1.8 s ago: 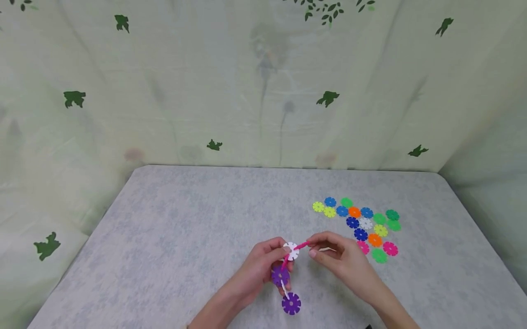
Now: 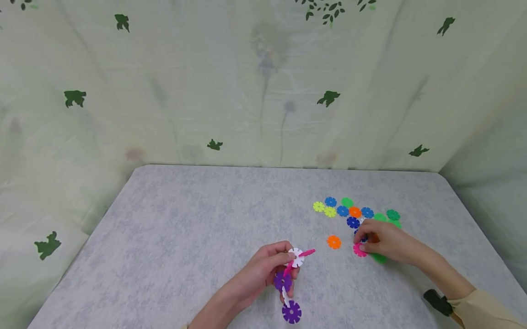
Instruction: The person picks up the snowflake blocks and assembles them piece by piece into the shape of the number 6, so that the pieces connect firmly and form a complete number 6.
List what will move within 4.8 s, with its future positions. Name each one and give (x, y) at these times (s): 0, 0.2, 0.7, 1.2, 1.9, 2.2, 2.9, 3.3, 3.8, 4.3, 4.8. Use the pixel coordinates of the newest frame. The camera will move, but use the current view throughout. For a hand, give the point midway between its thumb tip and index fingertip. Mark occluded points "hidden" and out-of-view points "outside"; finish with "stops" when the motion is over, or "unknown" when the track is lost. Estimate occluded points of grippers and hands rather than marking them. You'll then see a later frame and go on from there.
purple, white and pink snowflake block chain: (284, 278) (284, 278) (284, 278) (283, 277) (283, 276) (281, 272) (276, 268) (277, 272) stops
pink snowflake block: (360, 249) (360, 249) (360, 248) (361, 249) (364, 250) (359, 245) (330, 246) (322, 245) (316, 248) (314, 250) (311, 247)
left hand: (288, 259) (288, 258) (287, 259) (287, 258) (286, 257) (284, 254) (279, 249) (282, 253) (286, 257) (287, 258) (282, 256)
right hand: (350, 246) (350, 246) (349, 249) (351, 252) (353, 246) (349, 241) (325, 238) (317, 237) (312, 240) stops

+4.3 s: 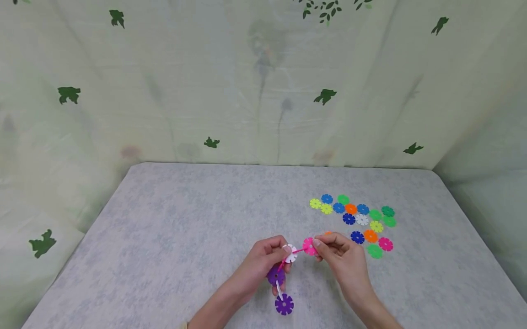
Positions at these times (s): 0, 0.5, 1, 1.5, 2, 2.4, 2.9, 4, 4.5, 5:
pink snowflake block: (310, 246) (308, 243) (303, 235) (304, 236) (299, 238) (295, 234) stops
left hand: (284, 254) (280, 252) (276, 245) (279, 246) (284, 241) (281, 238) stops
right hand: (306, 240) (308, 237) (302, 239) (300, 239) (307, 238) (326, 237) (346, 232) (347, 239) (352, 240) (345, 232)

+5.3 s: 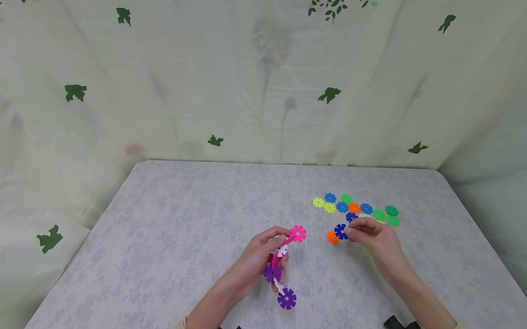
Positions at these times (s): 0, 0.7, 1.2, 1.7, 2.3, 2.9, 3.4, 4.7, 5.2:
pink snowflake block: (298, 233) (298, 234) (301, 237) (303, 241) (302, 246) (298, 241) (297, 241) (286, 230) (287, 230)
dark blue snowflake block: (342, 231) (327, 232) (322, 235) (319, 237) (317, 241) (319, 237) (311, 241) (299, 230) (299, 229)
right hand: (337, 228) (325, 227) (319, 229) (316, 232) (312, 238) (314, 234) (307, 240) (313, 236) (333, 236)

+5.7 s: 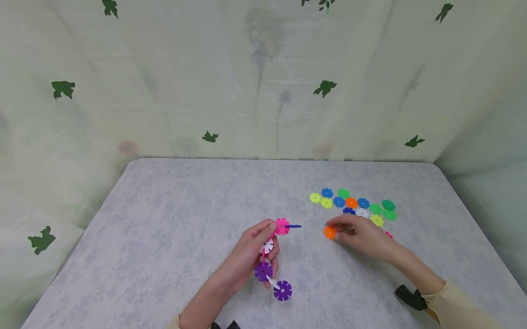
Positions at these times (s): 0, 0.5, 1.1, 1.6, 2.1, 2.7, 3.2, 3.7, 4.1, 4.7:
purple, white and pink snowflake block chain: (263, 264) (263, 263) (265, 261) (265, 265) (269, 273) (272, 279) (271, 280) (269, 281) (269, 281) (274, 283)
pink snowflake block: (282, 227) (279, 225) (277, 223) (276, 227) (278, 233) (282, 239) (283, 240) stops
dark blue snowflake block: (293, 226) (291, 224) (288, 221) (288, 224) (288, 230) (293, 236) stops
orange snowflake block: (330, 232) (331, 232) (332, 231) (323, 234) (314, 234) (309, 233) (305, 234) stops
left hand: (270, 233) (269, 231) (268, 227) (268, 230) (271, 235) (277, 240) stops
right hand: (324, 231) (323, 234) (324, 230) (315, 232) (307, 230) (303, 228) (301, 229) stops

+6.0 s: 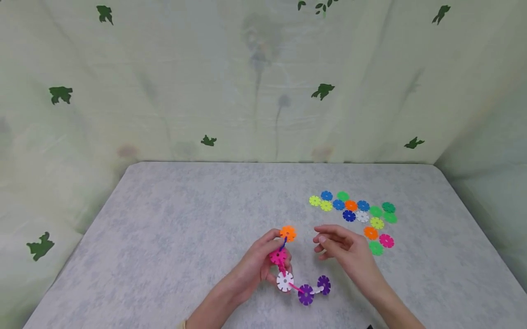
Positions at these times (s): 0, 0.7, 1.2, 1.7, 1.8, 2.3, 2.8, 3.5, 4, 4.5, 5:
purple, white and pink snowflake block chain: (292, 286) (288, 289) (290, 289) (288, 289) (289, 290) (288, 290) (290, 291) (292, 295) (294, 300) (292, 304) (296, 304)
pink snowflake block: (278, 257) (275, 259) (275, 259) (274, 258) (274, 259) (274, 259) (276, 260) (278, 262) (281, 266) (280, 269) (280, 270)
dark blue snowflake block: (283, 244) (280, 246) (279, 247) (278, 246) (278, 247) (278, 246) (281, 247) (283, 248) (287, 252) (287, 255) (285, 257)
orange snowflake block: (288, 234) (285, 237) (284, 235) (283, 235) (283, 236) (283, 235) (286, 235) (288, 238) (294, 242) (294, 246) (292, 247)
green snowflake block: (375, 248) (375, 248) (374, 250) (377, 250) (378, 250) (370, 244) (353, 239) (326, 235) (312, 240) (305, 245) (304, 244)
right hand: (308, 232) (353, 234) (364, 251) (367, 252) (369, 251) (361, 242) (345, 233) (320, 233) (307, 239) (301, 246) (301, 246)

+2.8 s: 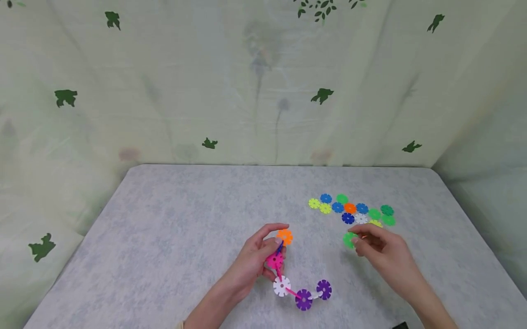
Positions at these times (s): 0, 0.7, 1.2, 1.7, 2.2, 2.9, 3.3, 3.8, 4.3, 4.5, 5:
purple, white and pink snowflake block chain: (289, 292) (291, 295) (293, 300) (291, 304) (295, 304) (293, 298) stops
pink snowflake block: (275, 260) (277, 263) (280, 266) (279, 270) (279, 271) (275, 268) stops
dark blue snowflake block: (280, 248) (282, 249) (286, 253) (286, 256) (284, 258) (280, 254) (277, 253) stops
orange snowflake block: (285, 237) (287, 239) (293, 243) (293, 247) (291, 248) (285, 244) stops
green snowflake block: (351, 240) (324, 236) (310, 241) (304, 246) (303, 245) (295, 240) (293, 237) stops
pink snowflake block: (385, 243) (385, 243) (385, 243) (385, 243) (385, 243) (385, 243) (385, 243) (386, 242) (387, 243) (387, 243) (364, 236)
left hand: (278, 233) (280, 234) (286, 238) (287, 241) (285, 243) (278, 237) stops
right hand: (343, 235) (319, 234) (306, 240) (300, 247) (300, 247) (332, 247) (366, 245) (381, 242) (376, 244) (377, 244) (355, 233)

